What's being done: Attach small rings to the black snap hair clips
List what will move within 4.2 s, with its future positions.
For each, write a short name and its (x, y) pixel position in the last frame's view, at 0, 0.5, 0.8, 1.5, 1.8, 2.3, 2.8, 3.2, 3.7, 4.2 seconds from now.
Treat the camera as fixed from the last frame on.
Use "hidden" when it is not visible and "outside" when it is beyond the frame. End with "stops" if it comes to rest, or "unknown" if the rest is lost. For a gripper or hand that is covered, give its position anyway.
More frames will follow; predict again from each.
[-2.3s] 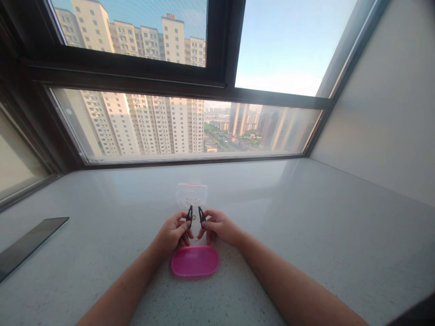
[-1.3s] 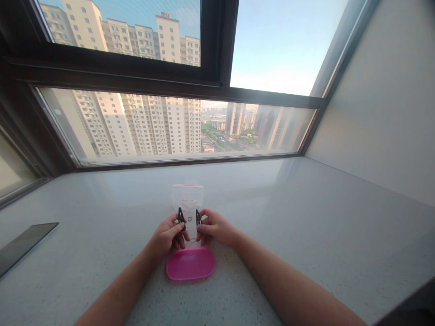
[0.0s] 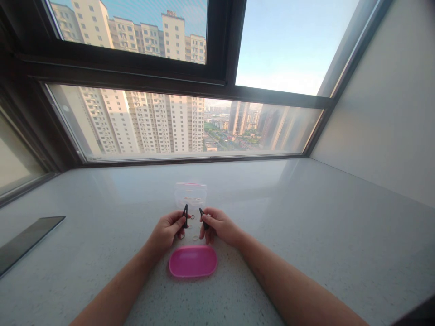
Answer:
black snap hair clip: (185, 216) (186, 219) (185, 218) (184, 224) (181, 225) stops

